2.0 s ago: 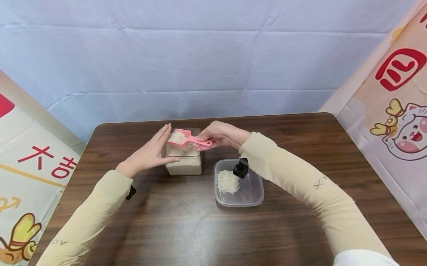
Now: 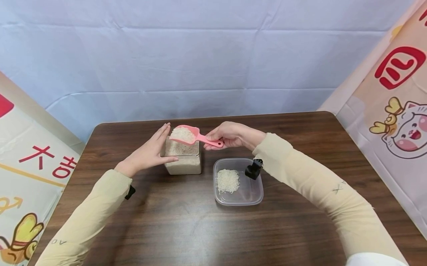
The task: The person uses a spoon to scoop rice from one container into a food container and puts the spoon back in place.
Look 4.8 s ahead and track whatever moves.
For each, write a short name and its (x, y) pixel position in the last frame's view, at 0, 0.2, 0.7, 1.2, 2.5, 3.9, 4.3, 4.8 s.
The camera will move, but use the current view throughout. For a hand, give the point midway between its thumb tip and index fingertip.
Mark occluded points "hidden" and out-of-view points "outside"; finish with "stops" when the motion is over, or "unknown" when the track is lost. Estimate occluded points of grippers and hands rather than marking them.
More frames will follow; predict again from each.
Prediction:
pink plastic scoop: (191, 135) (192, 135) (196, 136) (199, 137) (215, 140) (232, 145) (237, 149) (243, 153)
right hand: (211, 139) (212, 138) (217, 139) (220, 139) (236, 143) (254, 147) (258, 151) (263, 156)

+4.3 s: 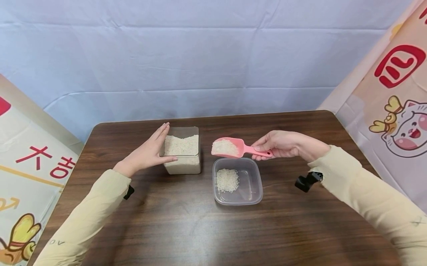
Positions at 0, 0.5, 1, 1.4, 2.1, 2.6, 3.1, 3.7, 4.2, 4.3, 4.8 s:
pink plastic scoop: (236, 149) (242, 152) (244, 159) (245, 164) (245, 173) (245, 178) (245, 180) (246, 183) stops
right hand: (258, 150) (262, 155) (264, 160) (264, 164) (264, 171) (263, 175) (263, 177) stops

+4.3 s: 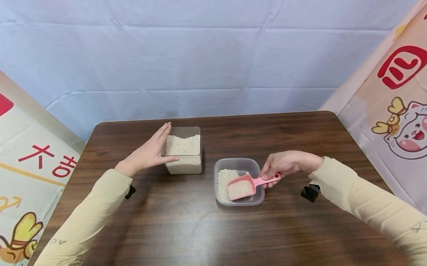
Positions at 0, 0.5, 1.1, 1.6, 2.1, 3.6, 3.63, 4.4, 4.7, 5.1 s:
pink plastic scoop: (248, 185) (250, 185) (252, 183) (253, 181) (256, 180) (252, 169) (252, 169) (250, 162) (249, 160) (248, 154)
right hand: (265, 181) (266, 180) (268, 179) (271, 177) (273, 176) (271, 170) (271, 170) (269, 167) (269, 165) (268, 163)

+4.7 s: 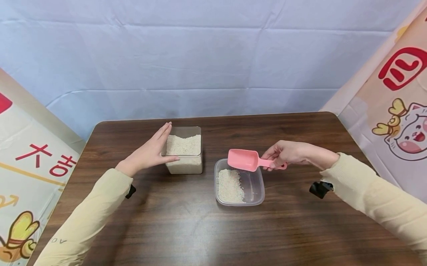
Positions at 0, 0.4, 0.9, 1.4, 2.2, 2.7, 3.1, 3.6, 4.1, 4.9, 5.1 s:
pink plastic scoop: (250, 160) (249, 155) (248, 150) (247, 147) (246, 145) (244, 140) (242, 136) (238, 132) (233, 131) (226, 132) (224, 132)
right hand: (270, 166) (269, 164) (267, 160) (267, 158) (266, 158) (263, 155) (260, 152) (256, 149) (252, 147) (246, 146) (244, 147)

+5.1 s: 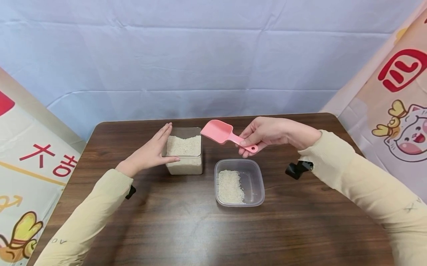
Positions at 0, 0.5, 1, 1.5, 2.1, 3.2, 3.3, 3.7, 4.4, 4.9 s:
pink plastic scoop: (223, 133) (218, 135) (213, 136) (207, 138) (204, 141) (198, 146) (198, 146) (197, 146) (195, 148) (194, 149)
right hand: (244, 148) (238, 146) (232, 146) (226, 147) (221, 148) (210, 148) (210, 148) (208, 146) (203, 147) (200, 148)

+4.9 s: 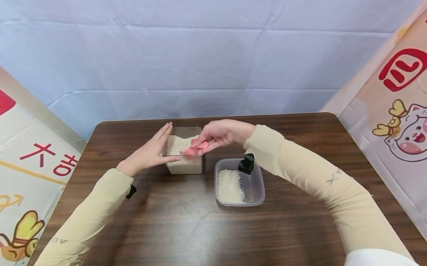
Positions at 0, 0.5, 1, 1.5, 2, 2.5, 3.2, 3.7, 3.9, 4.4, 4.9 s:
pink plastic scoop: (193, 149) (193, 149) (192, 149) (192, 149) (191, 148) (191, 148) (190, 147) (188, 146) stops

